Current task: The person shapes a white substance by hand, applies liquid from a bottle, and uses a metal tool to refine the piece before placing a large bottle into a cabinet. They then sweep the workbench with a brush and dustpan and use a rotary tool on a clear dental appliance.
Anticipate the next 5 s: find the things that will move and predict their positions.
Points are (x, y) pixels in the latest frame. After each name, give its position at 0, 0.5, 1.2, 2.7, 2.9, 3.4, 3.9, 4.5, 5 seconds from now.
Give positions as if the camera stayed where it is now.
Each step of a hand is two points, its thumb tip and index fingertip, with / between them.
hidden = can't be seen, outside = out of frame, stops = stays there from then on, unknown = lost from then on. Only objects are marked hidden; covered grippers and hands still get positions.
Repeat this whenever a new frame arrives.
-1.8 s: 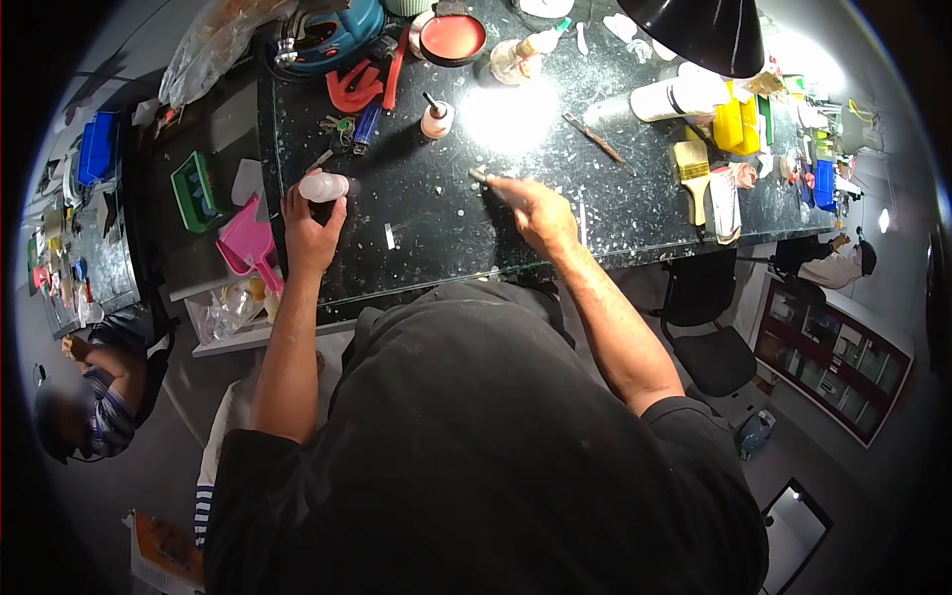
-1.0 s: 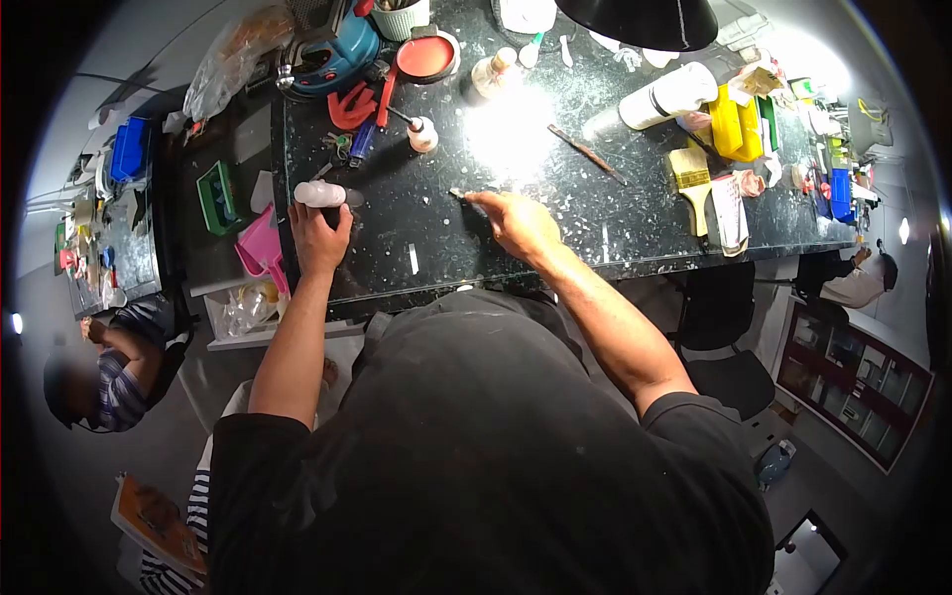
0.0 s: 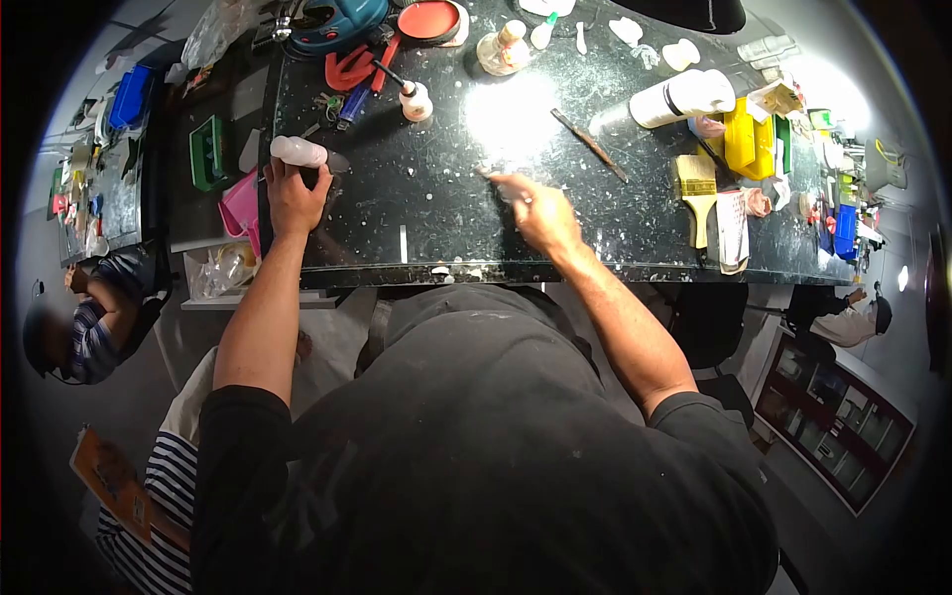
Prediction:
small scraper blade: (485, 173) (495, 166) (528, 153) (514, 230) (525, 211) (511, 201) (496, 220) (517, 159) (481, 169)
right hand: (514, 195)/(500, 182) (526, 189)/(511, 174) (554, 177)/(541, 156) (557, 259)/(528, 235) (554, 232)/(535, 213) (546, 225)/(525, 202) (535, 246)/(509, 223) (546, 180)/(519, 159) (519, 189)/(497, 173)

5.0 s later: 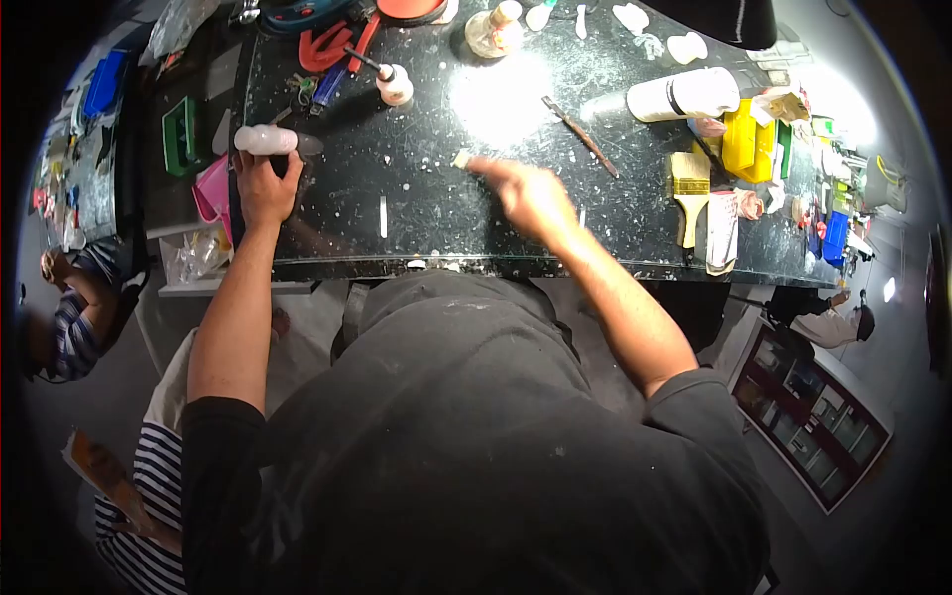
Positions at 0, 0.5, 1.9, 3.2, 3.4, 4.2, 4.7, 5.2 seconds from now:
small scraper blade: (463, 159) (457, 143) (378, 173) (514, 97) (505, 105) (493, 85) (505, 107) (507, 102)
right hand: (502, 181)/(479, 163) (486, 166)/(466, 148) (411, 178)/(402, 174) (506, 104)/(501, 87) (507, 104)/(506, 85) (516, 95)/(494, 87) (519, 112)/(502, 90) (523, 103)/(504, 85)

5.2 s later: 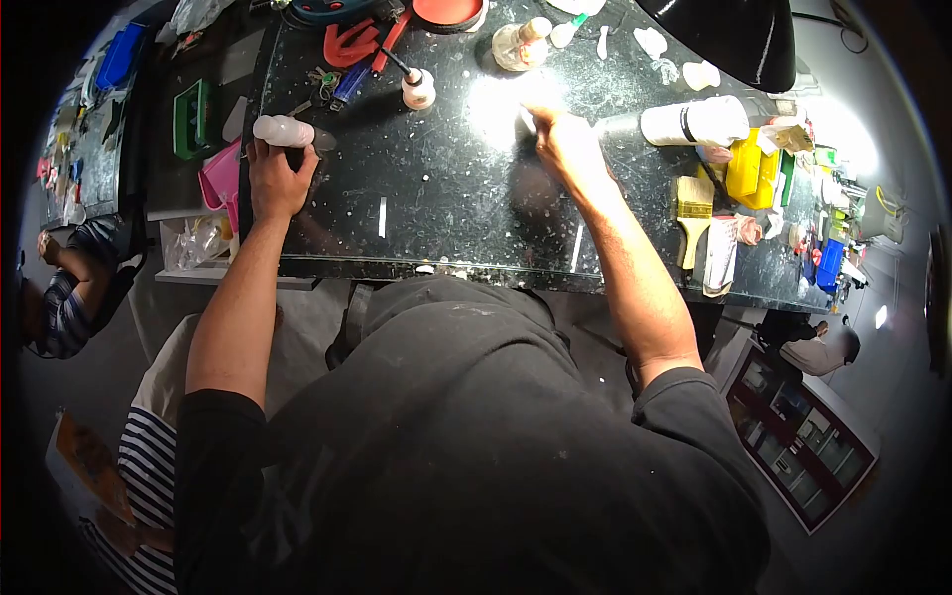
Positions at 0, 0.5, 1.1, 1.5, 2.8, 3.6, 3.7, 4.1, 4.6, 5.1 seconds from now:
small scraper blade: (527, 116) (520, 102) (512, 91) (516, 97) (470, 72) (488, 152) (483, 128) (505, 116) (544, 126) (576, 188)
right hand: (543, 119)/(525, 100) (536, 115)/(520, 103) (525, 99)/(511, 88) (538, 107)/(517, 90) (482, 93)/(484, 76) (519, 175)/(492, 155) (515, 165)/(492, 138) (528, 145)/(509, 122) (561, 146)/(544, 127) (600, 214)/(581, 191)

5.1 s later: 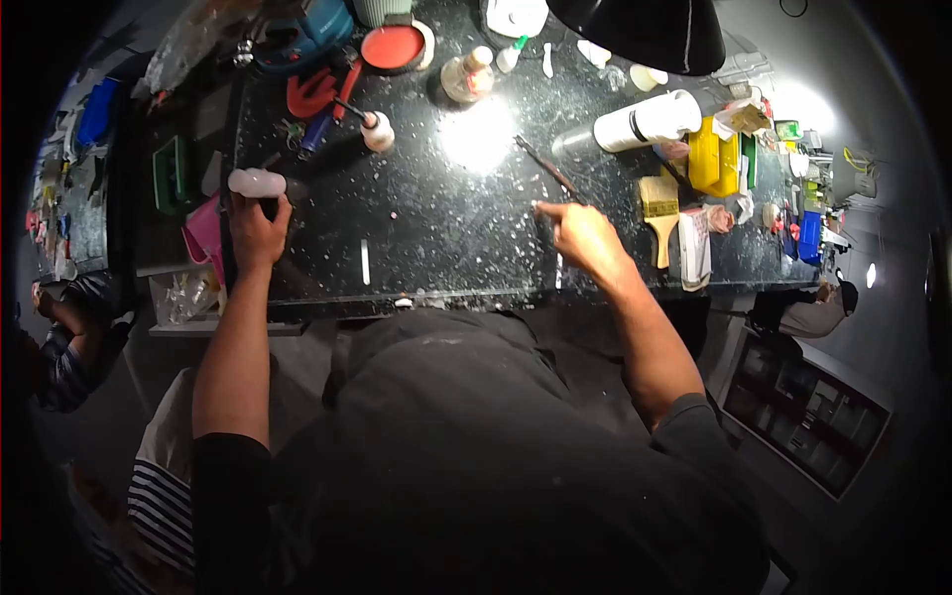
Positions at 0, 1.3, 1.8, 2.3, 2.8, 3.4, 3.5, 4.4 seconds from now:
brown-handled metal tool: (552, 170) (552, 170) (537, 161) (566, 154) (613, 191) (601, 168) (603, 194) (603, 194)
left hand: (281, 195)/(265, 171) (280, 195)/(260, 169) (282, 196)/(263, 168) (281, 196)/(264, 170) (281, 196)/(263, 168) (288, 197)/(257, 169) (286, 194)/(253, 169) (282, 188)/(239, 173)
right hand: (564, 227)/(544, 208) (568, 218)/(557, 199) (537, 160)/(532, 155) (555, 148)/(559, 138) (600, 184)/(607, 185) (589, 155)/(597, 172) (530, 138)/(539, 146) (637, 128)/(675, 103)

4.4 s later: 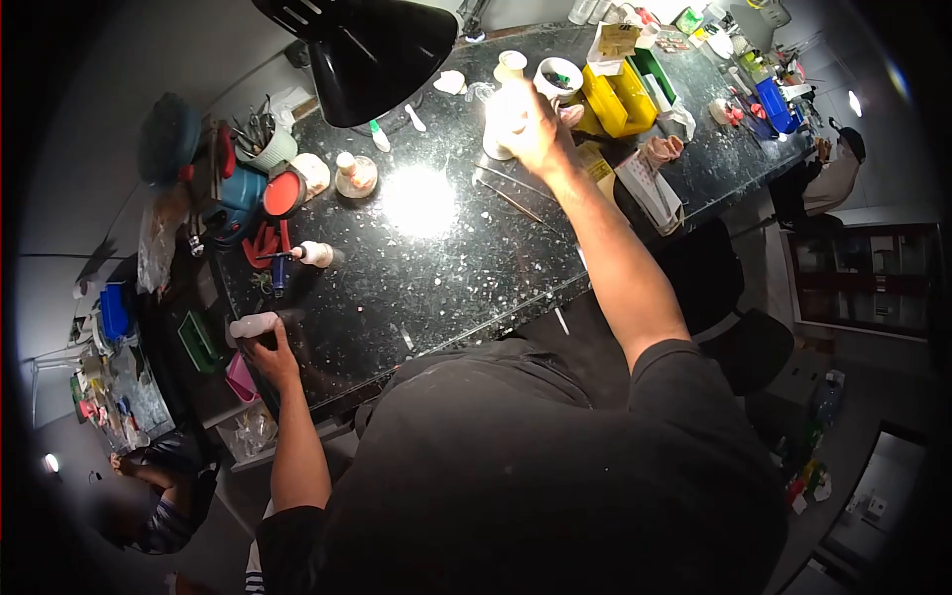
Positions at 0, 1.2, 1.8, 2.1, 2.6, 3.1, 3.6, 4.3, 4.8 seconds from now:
large white bottle with black band: (509, 122) (773, 375) (820, 440) (835, 443) (848, 414) (870, 357) (884, 319) (882, 280) (883, 304)
maroon-framed glass cabinet door: (866, 300) (866, 300) (866, 300) (866, 300) (866, 300) (866, 300) (866, 300) (883, 310) (875, 362)
left hand: (275, 323)/(240, 325) (763, 417)/(797, 366) (813, 458)/(826, 447) (829, 452)/(832, 445) (844, 424)/(850, 414) (868, 365)/(869, 357) (881, 326)/(883, 318) (882, 289)/(882, 279) (882, 311)/(884, 304)
right hand: (495, 130)/(507, 85) (808, 414)/(827, 378) (837, 456)/(832, 461) (846, 458)/(849, 459) (859, 420)/(858, 423) (879, 360)/(879, 357) (893, 318)/(893, 316) (873, 294)/(873, 298) (864, 336)/(866, 341)

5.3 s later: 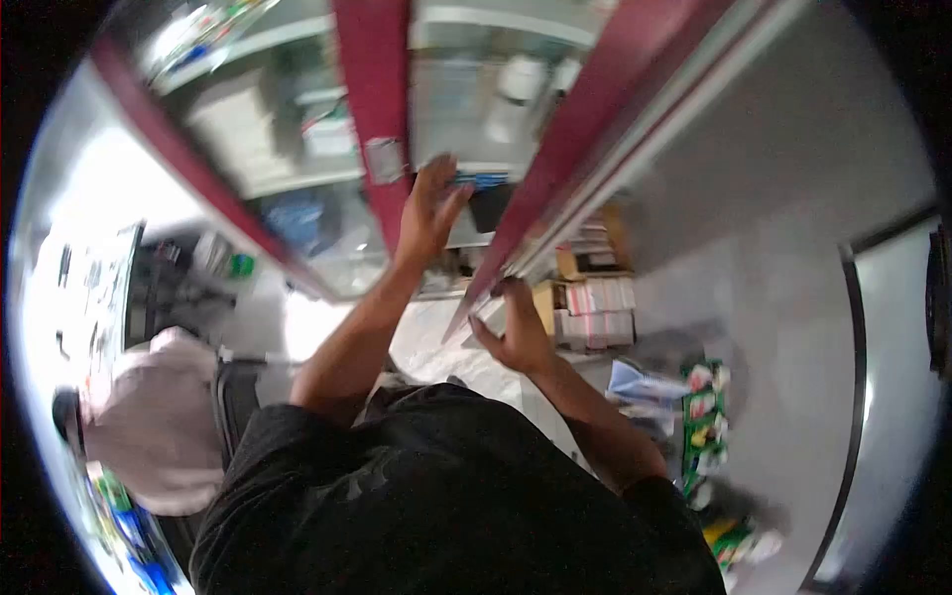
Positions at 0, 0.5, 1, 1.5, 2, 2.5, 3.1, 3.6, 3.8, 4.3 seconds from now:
maroon-framed glass cabinet door: (583, 141) (439, 435) (439, 435) hidden hidden hidden hidden hidden hidden hidden
left hand: (464, 188)/(440, 161) (239, 549)/(254, 543) unknown
right hand: (474, 321)/(496, 284) (221, 503)/(187, 474) unknown

